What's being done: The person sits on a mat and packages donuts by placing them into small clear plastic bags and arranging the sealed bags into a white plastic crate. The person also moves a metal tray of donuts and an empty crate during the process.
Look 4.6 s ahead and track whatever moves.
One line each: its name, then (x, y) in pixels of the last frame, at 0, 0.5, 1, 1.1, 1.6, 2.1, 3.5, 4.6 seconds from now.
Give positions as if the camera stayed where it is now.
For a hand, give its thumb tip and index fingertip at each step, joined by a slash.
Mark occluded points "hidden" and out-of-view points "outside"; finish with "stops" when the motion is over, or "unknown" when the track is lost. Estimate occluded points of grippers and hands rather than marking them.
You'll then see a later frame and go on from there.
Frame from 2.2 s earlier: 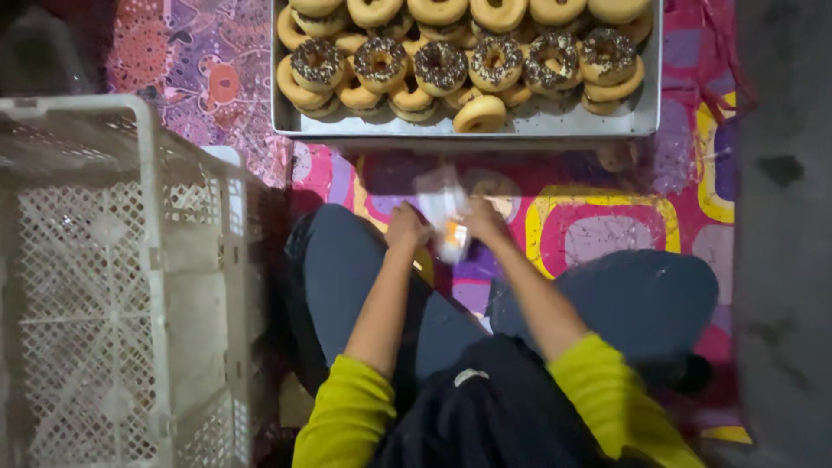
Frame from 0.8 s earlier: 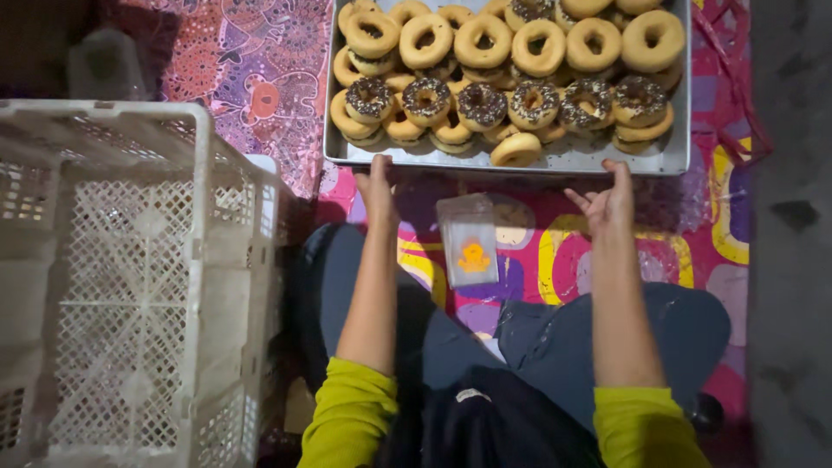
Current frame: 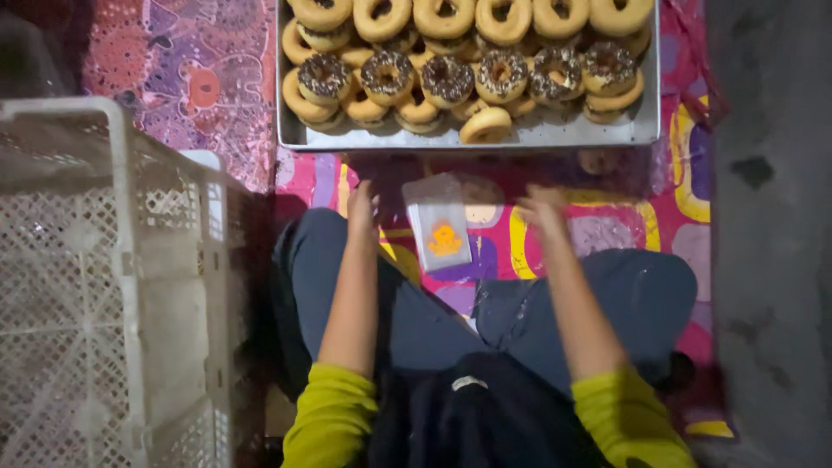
chocolate sprinkle donut with golden underside: (486, 126) (486, 126) (486, 126) (486, 126) (486, 126) (484, 112) (492, 276) (484, 366)
clear plastic bag with yellow logo: hidden hidden hidden hidden (372, 207) (387, 228) (473, 264) (498, 353)
left hand: (371, 178)/(374, 179) (413, 199)/(400, 193) (423, 232)/(407, 197) (424, 243)/(410, 198) (391, 201)/(374, 188) (370, 211)/(390, 199) (479, 253)/(484, 230) (488, 360)/(499, 343)
right hand: (544, 183)/(547, 176) (510, 204)/(513, 202) (446, 214)/(454, 196) (429, 217)/(434, 202) (419, 234)/(409, 213) (467, 122)/(516, 95) (499, 305)/(578, 260) (592, 256)/(610, 221)

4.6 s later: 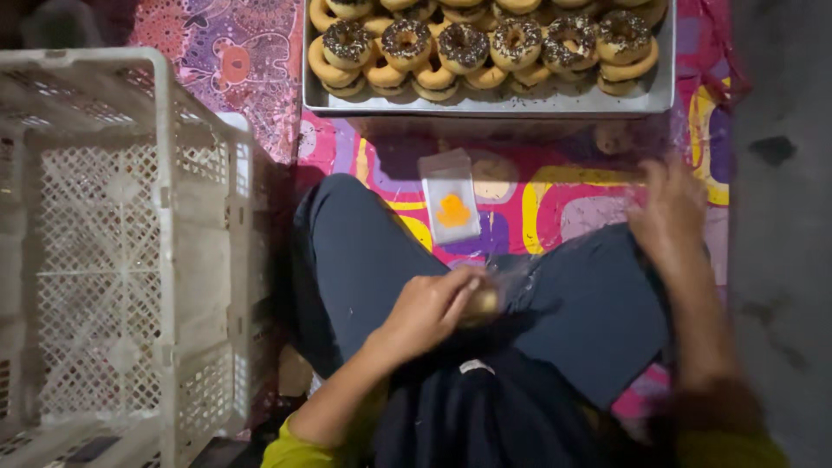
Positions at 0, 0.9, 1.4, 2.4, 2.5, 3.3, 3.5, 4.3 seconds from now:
chocolate sprinkle donut with golden underside: (478, 303) (364, 257) (493, 173) (502, 158) stops
chocolate sprinkle donut: (623, 35) (623, 35) (623, 35) (623, 35) (623, 35) (465, 178) (448, 186) (473, 294)
clear plastic bag with yellow logo: (491, 289) (359, 253) (491, 171) (502, 158) stops
clear plastic bag with yellow logo: hidden hidden hidden (397, 178) (403, 175) (451, 169) (437, 182) (463, 290)
left hand: (483, 301)/(495, 288) (344, 275)/(343, 276) (424, 232)/(405, 200) (382, 166)/(404, 161) (384, 161)/(410, 154) (464, 175)/(468, 166) (450, 178)/(452, 171) (460, 277)/(468, 266)
right hand: (587, 210)/(604, 175) (394, 253)/(392, 256) (500, 172)/(509, 162) (539, 113)/(551, 97) (571, 79)/(651, 28) (468, 218)/(528, 146) (486, 222)/(509, 172) (572, 208)/(582, 188)

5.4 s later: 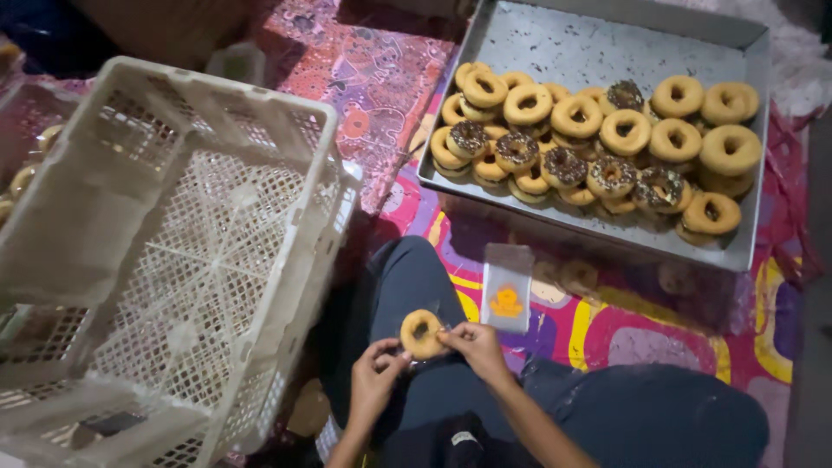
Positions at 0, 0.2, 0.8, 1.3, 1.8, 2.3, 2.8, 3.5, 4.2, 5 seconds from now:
chocolate sprinkle donut: (422, 334) (461, 341) (537, 306) (594, 280) stops
chocolate sprinkle donut: (659, 189) (659, 189) (659, 189) (659, 189) (659, 189) (577, 313) (541, 287) (522, 331) (500, 383) (448, 315)
clear plastic bag with yellow logo: (422, 334) (463, 340) (540, 305) (594, 280) stops
clear plastic bag with yellow logo: hidden hidden hidden hidden (478, 265) (512, 278) (531, 279) (552, 376) (505, 375) (448, 315)
left hand: (408, 354)/(403, 345) (444, 356)/(442, 341) (502, 316)/(497, 273) (493, 287)/(476, 250) (473, 242)/(496, 244) (497, 257)/(514, 257) (553, 288)/(556, 283) (546, 378)/(552, 374) (506, 370)/(518, 369) (426, 342)/(426, 339)
right hand: (443, 337)/(444, 336) (474, 340)/(475, 320) (550, 291)/(557, 292) (497, 285)/(500, 282) (634, 216)/(723, 165) (566, 334)/(658, 283) (559, 330)/(621, 285) (570, 376)/(574, 360) (622, 381)/(632, 353) (481, 331)/(475, 329)

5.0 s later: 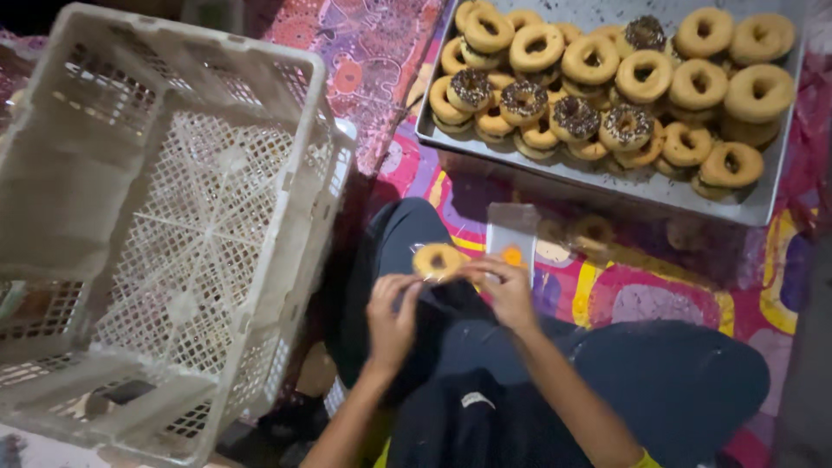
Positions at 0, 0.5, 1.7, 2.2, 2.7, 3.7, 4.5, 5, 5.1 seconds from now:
chocolate sprinkle donut with golden underside: hidden hidden (250, 134) (319, 137) (310, 131) stops
chocolate sprinkle donut: (591, 234) (591, 234) (234, 123) (304, 132) (297, 129) (297, 129) hidden hidden hidden
chocolate sprinkle donut: (438, 263) (533, 258) (217, 120) (286, 131) (283, 131) (272, 131) stops
clear plastic bag with yellow logo: hidden hidden (250, 134) (319, 137) (310, 131) stops
clear plastic bag with yellow logo: (591, 234) (591, 234) (234, 123) (304, 132) (297, 129) (297, 129) hidden hidden hidden
clear plastic bag with yellow logo: (438, 263) (530, 260) (217, 121) (286, 131) (283, 131) (272, 131) stops
clear plastic bag with yellow logo: hidden hidden hidden hidden hidden (526, 356) (544, 357) (504, 351) (502, 350)
left hand: (416, 289)/(416, 287) (514, 269)/(510, 257) (253, 137)/(164, 80) (274, 100)/(271, 110) (287, 209)/(273, 170) (517, 274)/(544, 286) (552, 324)/(552, 316) (534, 286)/(538, 288) (526, 279)/(539, 278)
right hand: (472, 276)/(466, 275) (554, 266)/(554, 258) (653, 275)/(620, 267) (616, 299)/(616, 290) (601, 280)/(601, 278) (516, 338)/(523, 314) (548, 330)/(547, 306) (570, 349)/(536, 346) (544, 361)/(522, 347)

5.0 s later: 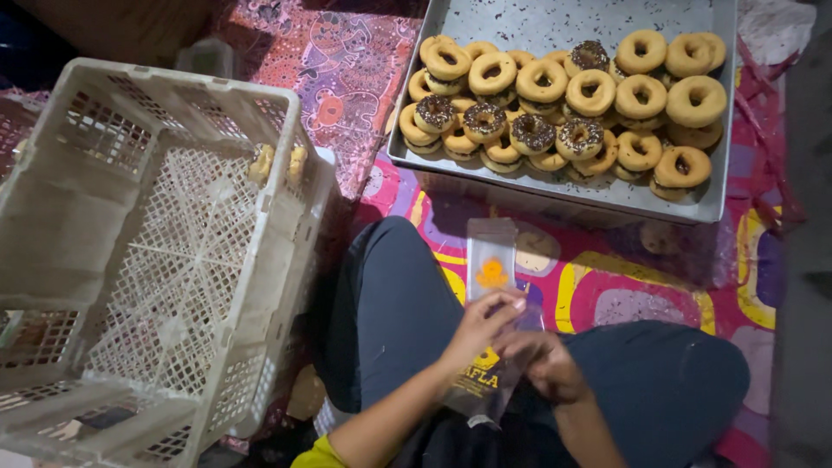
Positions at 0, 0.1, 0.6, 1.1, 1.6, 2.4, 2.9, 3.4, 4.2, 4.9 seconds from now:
chocolate sprinkle donut: (580, 138) (580, 138) (580, 138) (530, 251) (535, 269) (547, 334) (503, 376) (511, 367) (410, 294) (568, 258)
clear plastic bag with yellow logo: (486, 367) (484, 366) (432, 261) (465, 224) (511, 244) (543, 326) (525, 367) (524, 356) (410, 294) (568, 258)
left hand: (514, 303)/(518, 305) (507, 296)/(520, 295) (420, 233)/(443, 230) (444, 203)/(469, 198) (516, 238)/(522, 223) (533, 307)/(539, 299) (514, 338)/(523, 335) (509, 351)/(521, 348) (389, 317)/(390, 313) (488, 277)/(481, 254)
right hand: (547, 363)/(516, 360) (523, 375)/(504, 362) (574, 208)/(619, 177) (532, 280)/(614, 203) (530, 299)/(613, 247) (562, 306)/(560, 303) (627, 315)/(637, 317) (612, 331)/(645, 289) (442, 309)/(440, 300) (565, 257)/(579, 264)

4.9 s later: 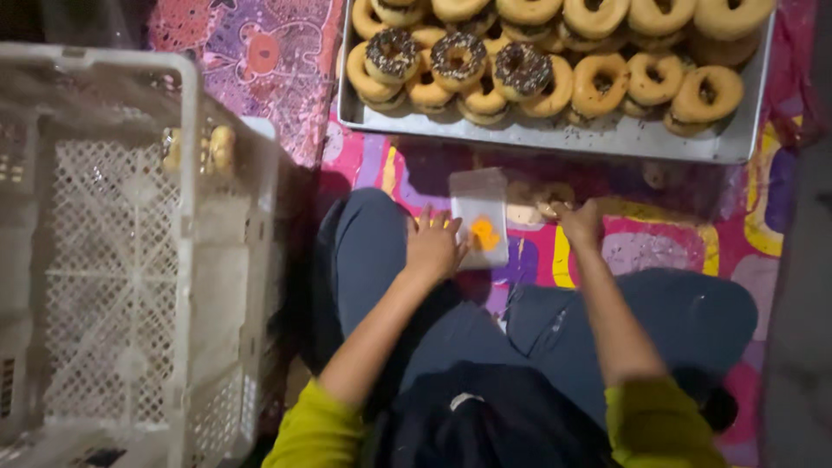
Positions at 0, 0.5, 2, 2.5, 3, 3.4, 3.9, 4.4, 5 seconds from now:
chocolate sprinkle donut: (521, 69) (521, 69) (497, 210) (493, 256) (487, 309) (482, 357) (482, 338) (357, 274) (471, 230)
clear plastic bag with yellow logo: hidden hidden (487, 212) (487, 257) (487, 305) (487, 347) (485, 326) (364, 265) (473, 229)
left hand: (469, 242)/(458, 216) (459, 244)/(450, 196) (501, 197)/(508, 191) (525, 305)/(531, 299) (512, 307)/(521, 298) (476, 326)/(488, 313) (469, 325)/(479, 304) (351, 302)/(347, 299) (403, 277)/(378, 247)
right hand: (551, 201)/(567, 206) (467, 222)/(467, 217) (531, 242)/(557, 208) (538, 228)/(534, 222) (537, 248)/(535, 238) (527, 252)/(527, 239) (496, 298)/(487, 279) (402, 279)/(400, 272) (488, 238)/(496, 218)

